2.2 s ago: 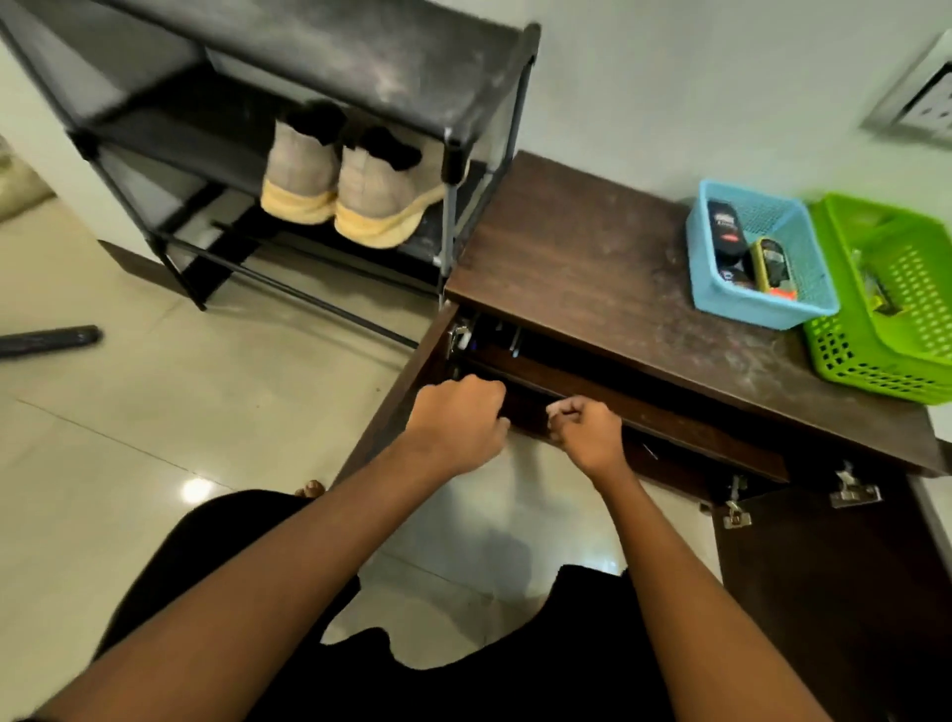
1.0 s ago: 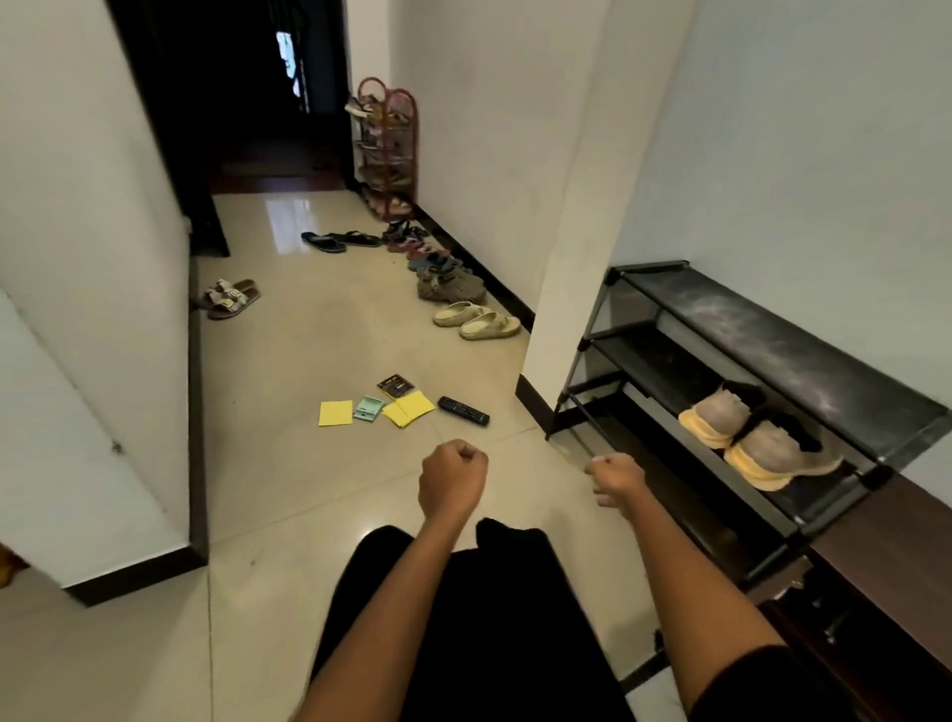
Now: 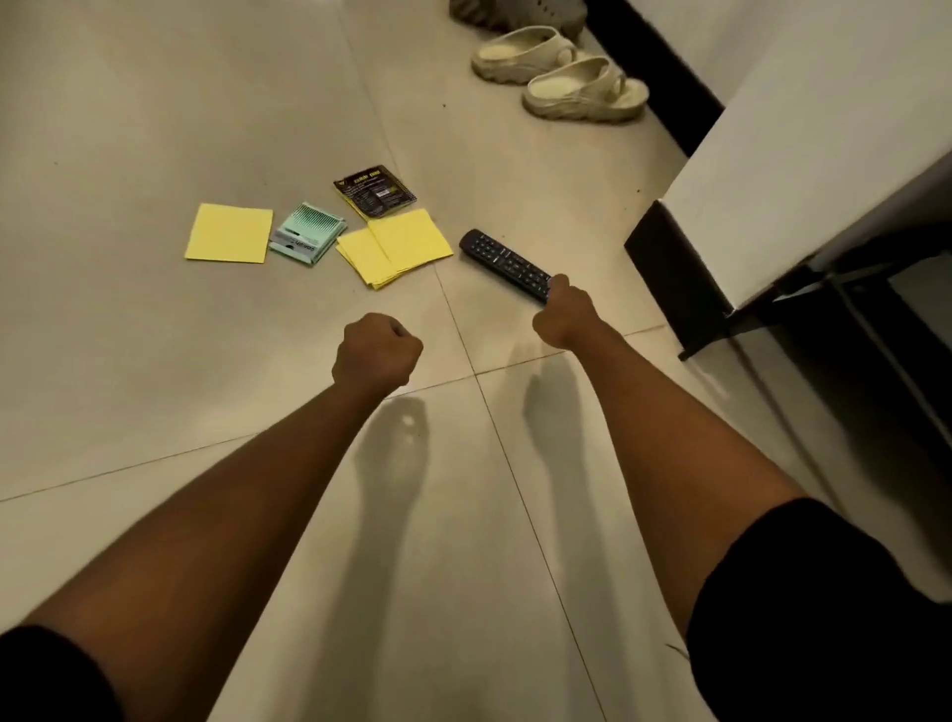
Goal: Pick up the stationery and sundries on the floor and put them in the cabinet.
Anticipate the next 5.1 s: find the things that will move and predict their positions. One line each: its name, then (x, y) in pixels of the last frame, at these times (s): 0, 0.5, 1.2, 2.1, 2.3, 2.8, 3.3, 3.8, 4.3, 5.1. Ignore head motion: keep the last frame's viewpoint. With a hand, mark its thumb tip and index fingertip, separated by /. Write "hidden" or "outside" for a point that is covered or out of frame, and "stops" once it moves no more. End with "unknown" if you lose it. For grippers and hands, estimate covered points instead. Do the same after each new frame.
black remote control: (510, 266) (510, 266) (408, 331) (110, 209) (163, 208) (231, 235) (210, 230) (186, 174) (213, 200) (177, 172)
green Camlin box: (308, 234) (308, 234) (308, 234) (308, 234) (308, 234) (327, 198) (401, 256) (400, 210) (381, 196) (369, 173)
single yellow note sheet: (229, 234) (229, 234) (229, 234) (229, 234) (229, 234) (229, 234) (236, 243) (245, 162) (265, 177) (236, 133)
stack of yellow note sheets: (394, 247) (394, 247) (394, 247) (394, 247) (394, 247) (394, 247) (380, 261) (381, 212) (369, 196) (360, 170)
black cube pad cover card: (375, 192) (375, 192) (375, 192) (375, 192) (375, 192) (375, 192) (375, 192) (375, 192) (342, 211) (323, 177)
left hand: (410, 348)/(415, 354) (403, 328)/(411, 333) (345, 317)/(350, 348) (145, 183)/(114, 175) (181, 215)/(159, 198) (231, 247)/(238, 212) (225, 225)/(236, 200) (236, 156)/(205, 147) (256, 175)/(229, 170) (225, 135)/(191, 134)
right hand: (543, 315)/(556, 287) (512, 307)/(537, 257) (403, 359)/(400, 356) (324, 204)/(339, 201) (308, 233)/(298, 191) (331, 213)/(327, 184) (408, 269)/(379, 218) (384, 219)/(392, 203) (356, 185)/(400, 179) (346, 160)/(359, 166)

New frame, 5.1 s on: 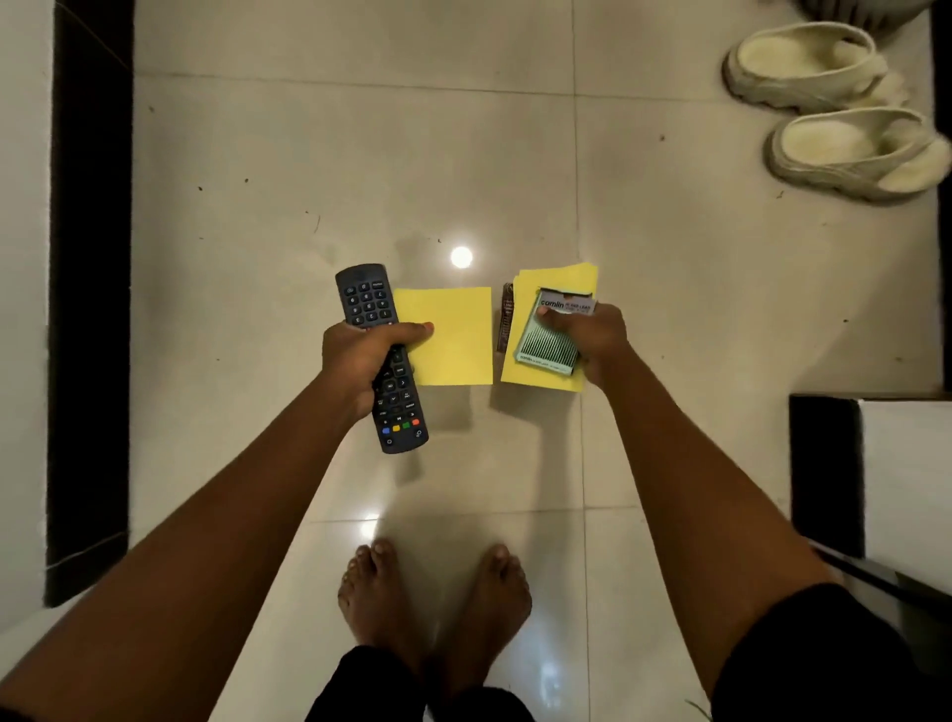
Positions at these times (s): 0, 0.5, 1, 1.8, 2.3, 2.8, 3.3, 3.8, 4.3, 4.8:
black remote control: (384, 359) (381, 676) hidden hidden hidden hidden outside outside outside outside
green Camlin box: (553, 332) (795, 651) outside hidden outside outside outside outside outside outside
single yellow note sheet: (445, 336) (542, 688) hidden hidden hidden hidden hidden hidden hidden hidden
stack of yellow note sheets: (546, 325) (781, 641) outside hidden outside outside outside outside outside outside
black cube pad cover card: (506, 319) (671, 554) hidden hidden hidden hidden hidden hidden hidden hidden
left hand: (434, 332)/(403, 329) (500, 624)/(427, 603) unknown
right hand: (535, 316)/(545, 309) (793, 619)/(755, 562) unknown

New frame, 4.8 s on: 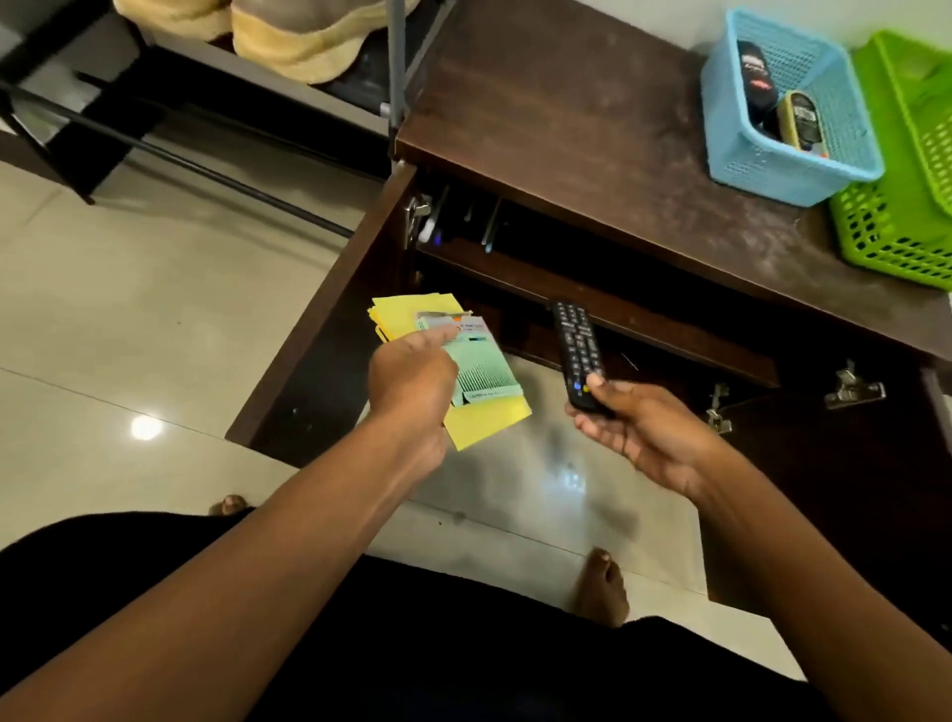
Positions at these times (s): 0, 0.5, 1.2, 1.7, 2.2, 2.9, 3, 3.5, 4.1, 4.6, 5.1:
black remote control: (580, 357) (519, 264) (513, 261) (519, 249) stops
green Camlin box: (473, 360) (463, 347) (468, 348) (490, 341) (673, 447) (663, 445) (634, 442) (699, 409) (663, 459) (672, 468) (713, 410)
single yellow note sheet: hidden hidden hidden hidden hidden hidden hidden hidden hidden (549, 468) (567, 510)
stack of yellow note sheets: (446, 369) (441, 363) (447, 363) (467, 356) (624, 438) (568, 429) (567, 431) (576, 386) (595, 394) (601, 385) (594, 413)
black cube pad cover card: hidden hidden hidden hidden hidden hidden hidden hidden hidden (554, 445) (574, 487)
left hand: (456, 357)/(465, 317) (435, 355)/(448, 310) (447, 351)/(458, 307) (463, 344)/(484, 303) (639, 425)/(635, 311) (547, 395)/(559, 385) (565, 403)/(561, 404) (562, 362)/(590, 367) (578, 355)/(583, 340) (530, 332)/(553, 341) (567, 344)/(587, 342)
right hand: (586, 381)/(569, 395) (531, 270)/(531, 262) (522, 261)/(525, 275) (542, 254)/(550, 264) (675, 429)/(656, 407) (661, 362)/(630, 415) (650, 362)/(616, 401) (724, 367)/(709, 337) (632, 380)/(637, 417) (684, 360)/(667, 401) (628, 374)/(604, 401)

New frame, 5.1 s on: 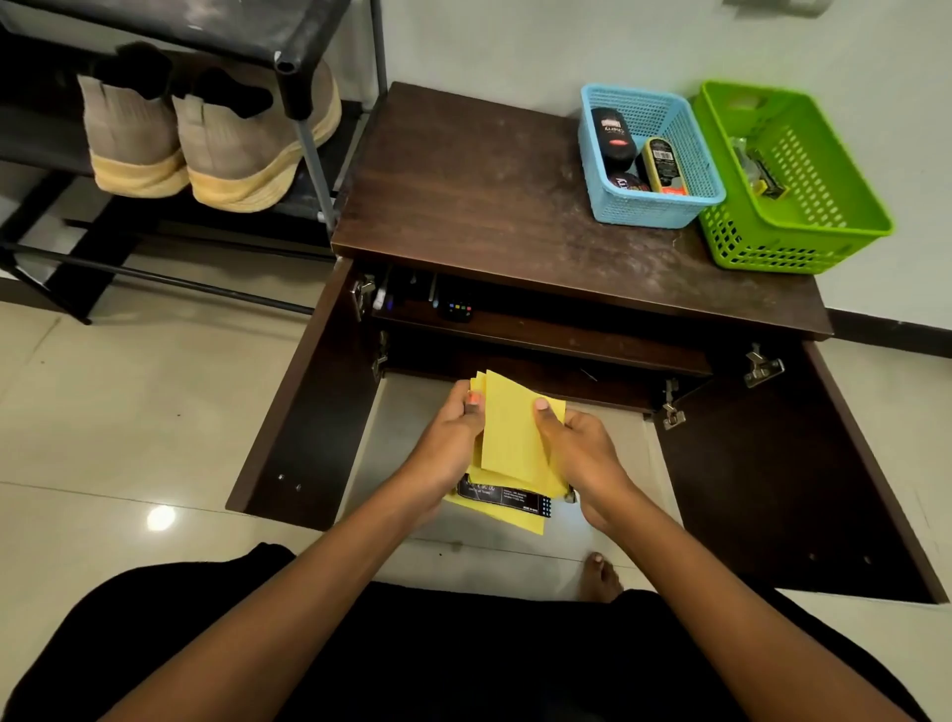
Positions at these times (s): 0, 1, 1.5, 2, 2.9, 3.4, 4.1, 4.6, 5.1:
green Camlin box: (608, 413) (650, 300) hidden hidden (557, 404) (567, 392) (520, 321) (507, 309) (494, 297)
single yellow note sheet: (503, 515) (501, 432) (516, 470) hidden hidden hidden hidden hidden hidden
stack of yellow note sheets: (518, 433) (613, 355) (579, 421) (525, 466) (490, 352) (483, 401) (455, 440) (444, 439) (468, 448)
black cube pad cover card: (506, 496) (491, 383) (512, 410) (516, 405) (493, 366) (455, 361) (430, 402) (417, 403) (449, 401)
left hand: (479, 384)/(500, 379) (473, 414)/(477, 332) (480, 429)/(480, 350) (489, 431)/(468, 352) (464, 375)/(477, 346) (451, 378)/(443, 352) (426, 405)/(426, 390) (415, 403)/(416, 383) (441, 403)/(438, 384)
right hand: (542, 396)/(530, 421) (661, 317)/(652, 317) (581, 371)/(570, 377) (568, 343)/(524, 370) (559, 374)/(545, 360) (579, 373)/(568, 365) (531, 326)/(533, 317) unknown

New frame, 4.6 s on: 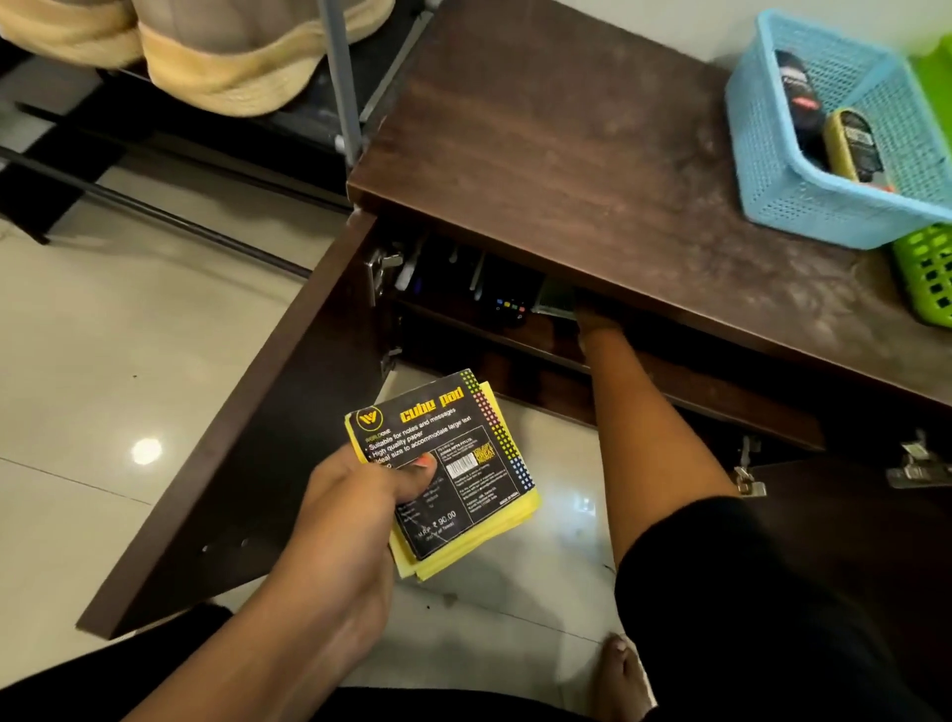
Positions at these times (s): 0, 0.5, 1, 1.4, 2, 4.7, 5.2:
green Camlin box: (579, 322) (563, 301) stops
stack of yellow note sheets: (476, 533) (514, 556) (577, 674) (503, 605) (515, 629) hidden (617, 330)
black cube pad cover card: (442, 463) (493, 471) (600, 561) (546, 533) (547, 542) hidden (624, 315)
left hand: (439, 463)/(444, 430) (481, 476)/(480, 439) (578, 565)/(608, 510) (578, 533)/(572, 476) (584, 503)/(565, 461) (505, 469)/(487, 425) (520, 515)/(485, 458)

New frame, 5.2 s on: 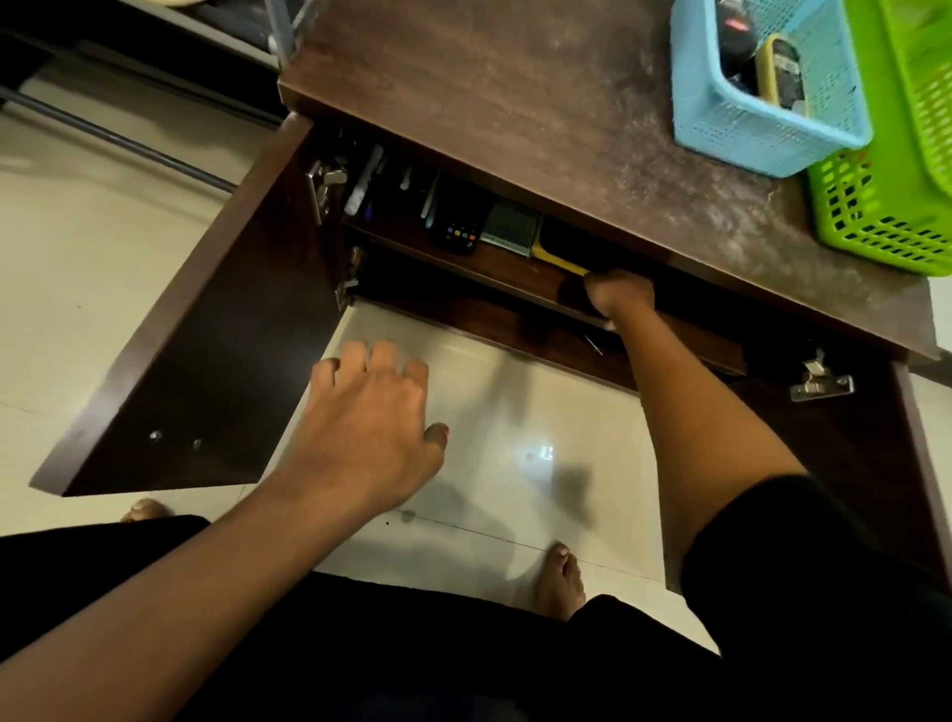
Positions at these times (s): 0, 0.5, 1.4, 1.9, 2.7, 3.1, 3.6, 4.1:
dark brown cabinet door with metal handle: (205, 335) (205, 335) (430, 330) (450, 271) stops
dark brown cabinet door without handle: (848, 499) (848, 499) (848, 499) (848, 499) (826, 524) (765, 497) (720, 366) (722, 365)
left hand: (452, 409)/(424, 365) (238, 339)/(170, 256) (477, 320)/(443, 302) (539, 232)/(499, 238) (522, 288)/(507, 257) (515, 296)/(520, 261) (479, 322)/(488, 287) (492, 323)/(502, 293)
right hand: (589, 281)/(590, 289) (701, 420)/(707, 423) (542, 403)/(546, 393) (614, 313)/(614, 287) (912, 491)/(940, 516) (851, 487)/(858, 492) (675, 314)/(662, 331) (632, 299)/(642, 283)

